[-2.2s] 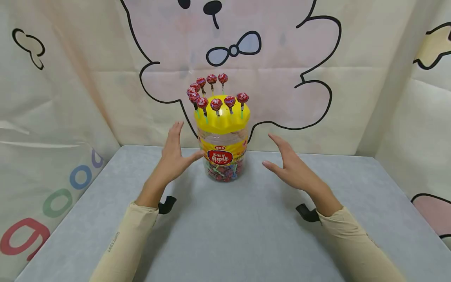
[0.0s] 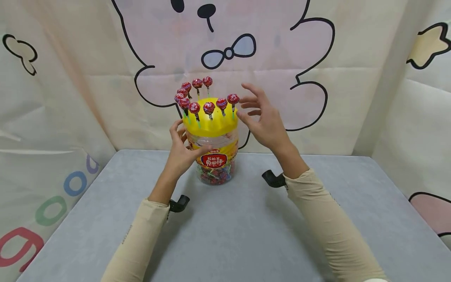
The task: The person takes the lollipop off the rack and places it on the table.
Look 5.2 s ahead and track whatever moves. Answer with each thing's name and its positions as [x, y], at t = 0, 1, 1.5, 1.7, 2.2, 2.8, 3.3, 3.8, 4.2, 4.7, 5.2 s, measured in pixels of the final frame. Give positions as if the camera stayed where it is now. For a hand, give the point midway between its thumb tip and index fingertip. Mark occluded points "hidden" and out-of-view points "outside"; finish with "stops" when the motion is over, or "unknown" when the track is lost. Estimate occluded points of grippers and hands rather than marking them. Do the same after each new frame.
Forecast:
red lollipop with green stick: [233, 102] [232, 102] [245, 105] [252, 120] [257, 139] [259, 142] [260, 146] [261, 153] [259, 161] [255, 165] [256, 165]
right hand: [242, 99] [235, 102] [247, 105] [254, 121] [258, 139] [261, 143] [261, 146] [262, 154] [261, 161] [257, 166] [257, 167]

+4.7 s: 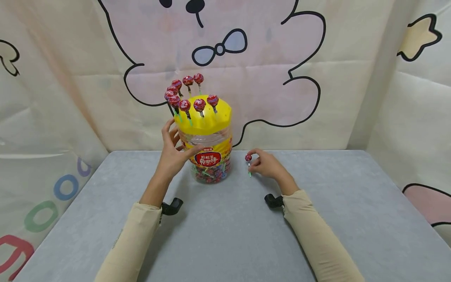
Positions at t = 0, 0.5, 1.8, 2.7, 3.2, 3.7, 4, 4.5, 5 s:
red lollipop with yellow stick: [213, 103] [213, 103] [213, 103] [218, 102] [217, 102] [220, 101] stops
red lollipop with yellow stick: [199, 107] [199, 107] [199, 107] [206, 108] [205, 107] [209, 107] [210, 107] stops
left hand: [190, 129] [190, 129] [189, 129] [189, 127] [185, 127] [187, 129] [182, 128] stops
right hand: [251, 163] [251, 164] [248, 157] [230, 139] [230, 138] [230, 137] [230, 135] [228, 133] [231, 122]

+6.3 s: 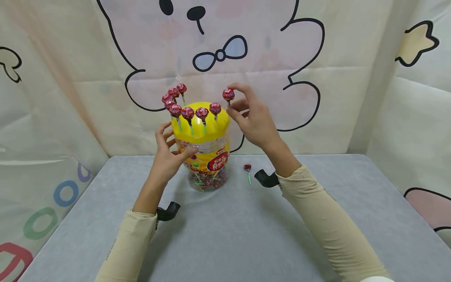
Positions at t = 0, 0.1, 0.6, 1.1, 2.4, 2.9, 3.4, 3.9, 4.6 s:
red lollipop with yellow stick: [228, 98] [233, 102] [251, 136] [255, 142] [263, 161] [261, 168] [262, 170] [264, 176] [264, 176]
right hand: [232, 99] [236, 103] [252, 136] [255, 143] [266, 161] [264, 168] [264, 170] [263, 162] [232, 146]

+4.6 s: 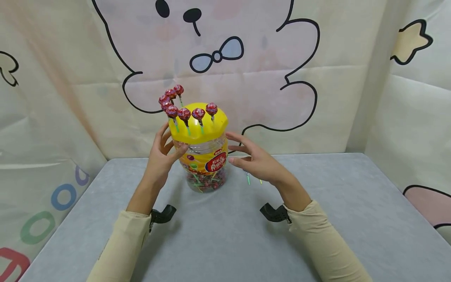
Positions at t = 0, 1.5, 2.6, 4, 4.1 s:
red lollipop with yellow stick: [211, 112] [215, 110] [218, 108] stops
right hand: [229, 146] [227, 145] [227, 145] [221, 103] [220, 105]

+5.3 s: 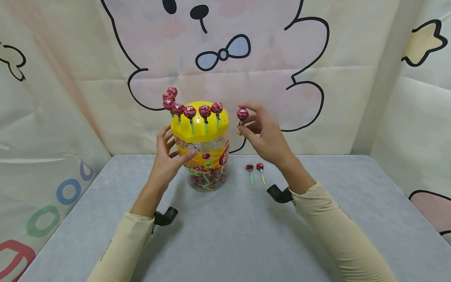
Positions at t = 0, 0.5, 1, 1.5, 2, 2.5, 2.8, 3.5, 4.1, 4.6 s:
red lollipop with yellow stick: [242, 118] [257, 142] [262, 146] [267, 148] [270, 151] [272, 154] [272, 157] [272, 167] stops
right hand: [242, 117] [255, 141] [261, 146] [265, 146] [269, 150] [272, 154] [272, 156] [273, 166] stops

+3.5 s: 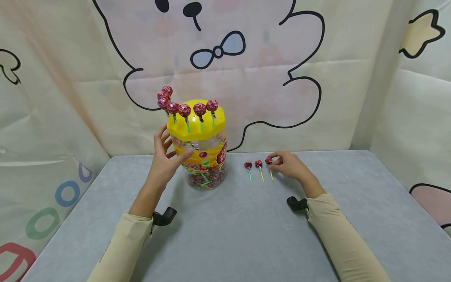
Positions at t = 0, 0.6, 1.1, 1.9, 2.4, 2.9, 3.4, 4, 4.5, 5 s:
right hand: [272, 163] [271, 165] [271, 164] [272, 165] [272, 165] [259, 149] [226, 144] stops

